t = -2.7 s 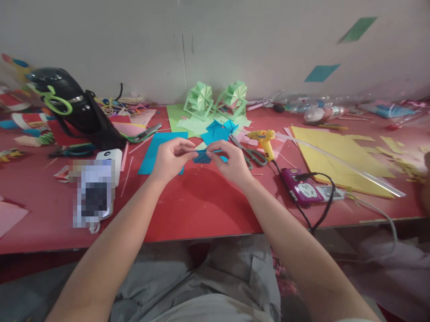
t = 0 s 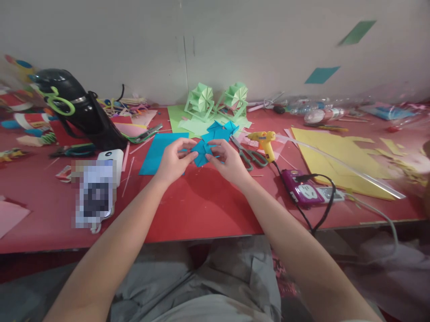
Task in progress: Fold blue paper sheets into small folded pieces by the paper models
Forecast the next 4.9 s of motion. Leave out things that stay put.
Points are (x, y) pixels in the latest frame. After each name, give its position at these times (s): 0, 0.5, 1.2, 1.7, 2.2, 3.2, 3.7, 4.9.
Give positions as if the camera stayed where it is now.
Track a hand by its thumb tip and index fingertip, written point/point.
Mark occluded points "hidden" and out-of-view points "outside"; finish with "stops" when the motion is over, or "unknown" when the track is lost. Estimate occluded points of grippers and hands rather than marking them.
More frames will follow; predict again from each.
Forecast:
left hand: (199, 153)/(196, 146) (197, 154)/(195, 150) (201, 156)/(203, 149) (202, 155)/(206, 147) (203, 156)/(207, 151) (201, 156)/(204, 156) stops
right hand: (205, 156)/(207, 146) (206, 154)/(210, 150) (206, 155)/(207, 156) (205, 155)/(206, 154) (206, 155)/(205, 155) (205, 158)/(206, 159) (204, 158)/(203, 159) (206, 159)/(202, 158)

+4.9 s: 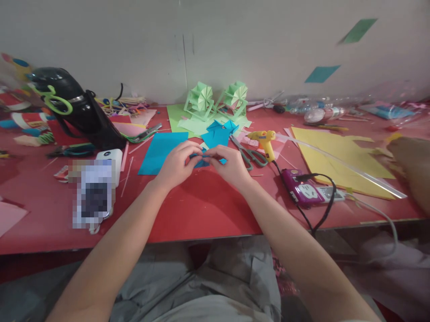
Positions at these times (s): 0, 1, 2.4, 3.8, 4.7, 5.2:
small folded blue paper piece: (202, 161) (202, 156) (205, 164) (206, 170) (204, 166) (203, 162)
left hand: (201, 156)/(203, 157) (198, 152)/(198, 154) (202, 160)/(201, 163) (201, 167)/(199, 171) (200, 158)/(200, 160) (203, 157)/(197, 161)
right hand: (205, 159)/(202, 157) (209, 154)/(209, 158) (208, 157)/(206, 160) (204, 160)/(207, 166) (206, 153)/(209, 164) (204, 157)/(206, 162)

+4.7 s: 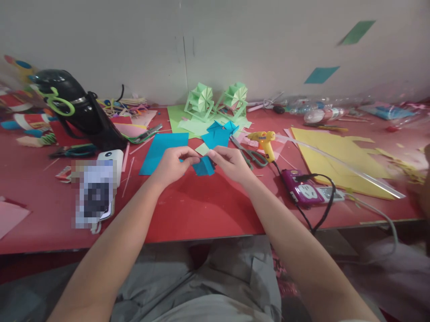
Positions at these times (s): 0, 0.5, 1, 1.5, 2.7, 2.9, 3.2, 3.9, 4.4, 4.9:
small folded blue paper piece: (204, 166) (203, 163) (201, 165) (200, 163) (203, 166) (219, 151) (221, 135) stops
large blue paper sheet: (163, 153) (163, 153) (163, 153) (163, 153) (163, 153) (163, 153) (165, 154) (210, 160) (208, 169) (197, 161)
left hand: (201, 158)/(200, 160) (203, 158)/(198, 162) (204, 156)/(201, 160) (202, 153)/(197, 159) (201, 157)/(198, 162) (185, 151)/(183, 150) (187, 162)/(177, 151) (201, 153)/(198, 143) (197, 147)/(195, 145) (194, 152)/(192, 145)
right hand: (207, 154)/(209, 164) (205, 157)/(207, 162) (201, 161)/(209, 169) (201, 161)/(211, 168) (203, 161)/(216, 171) (218, 139)/(218, 153) (207, 150)/(207, 161) (213, 151)/(215, 147) (207, 161)/(200, 147) (195, 191)/(192, 147)

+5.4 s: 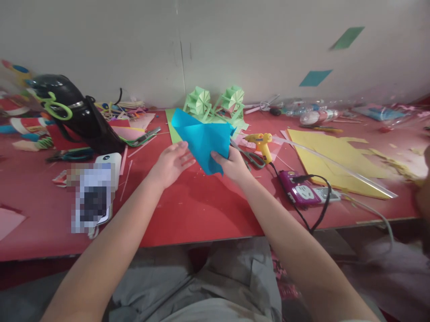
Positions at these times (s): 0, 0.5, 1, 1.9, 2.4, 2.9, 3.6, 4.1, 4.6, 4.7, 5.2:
large blue paper sheet: (205, 145) (204, 152) (204, 161) (206, 163) stops
left hand: (192, 144)/(189, 147) (196, 152)/(190, 144) (197, 151)/(191, 144) (197, 150)/(191, 145) (189, 144)/(183, 141) (188, 143)/(182, 142) (181, 139)/(174, 139) (181, 138)/(172, 140) (178, 136)/(171, 141) (177, 135)/(171, 141) (176, 135)/(169, 144)
right hand: (209, 152)/(209, 155) (212, 148)/(215, 149) (209, 151)/(209, 149) (209, 151)/(212, 151) (211, 150)/(213, 150) (212, 148)/(212, 146) (213, 146)/(214, 146) stops

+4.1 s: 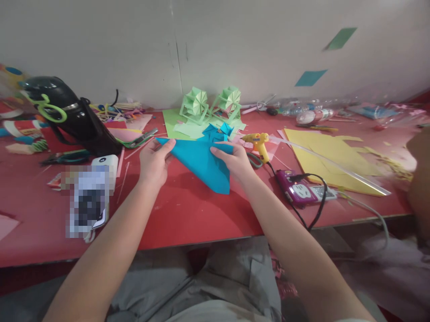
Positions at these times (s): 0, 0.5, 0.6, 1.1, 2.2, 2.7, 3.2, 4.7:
left hand: (178, 140)/(169, 142) (174, 137)/(168, 142) (174, 137)/(167, 142) (173, 136)/(165, 145) (154, 128)/(161, 139) (183, 144)/(179, 141) (169, 133)/(167, 142) (193, 146)/(192, 156)

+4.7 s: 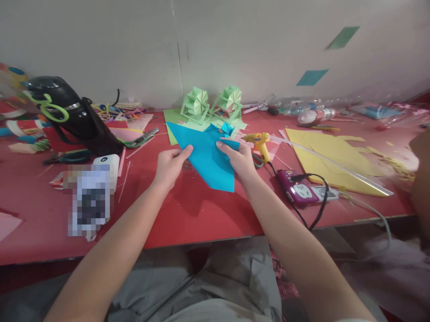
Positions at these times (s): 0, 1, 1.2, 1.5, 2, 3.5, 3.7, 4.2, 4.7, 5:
large blue paper sheet: (208, 157) (212, 152) (214, 149) (214, 148) (216, 146) (213, 149) (212, 151) (202, 152) (201, 173) (200, 180)
left hand: (194, 146)/(193, 156) (208, 157)/(204, 161) (207, 155)/(204, 165) (211, 160)/(205, 167) (213, 164)/(205, 168) (207, 156)/(200, 163) (205, 153)/(196, 161) (191, 146)/(190, 152) (197, 158)/(194, 162) (198, 165)/(195, 168)
right hand: (217, 142)/(217, 139) (224, 137)/(224, 136) (226, 137)/(226, 137) (226, 136)/(227, 137) (231, 135)/(228, 136) (225, 137)/(225, 138) (223, 138)/(223, 138) (215, 143)/(217, 141) (208, 152)/(211, 146) (216, 145)/(221, 136)

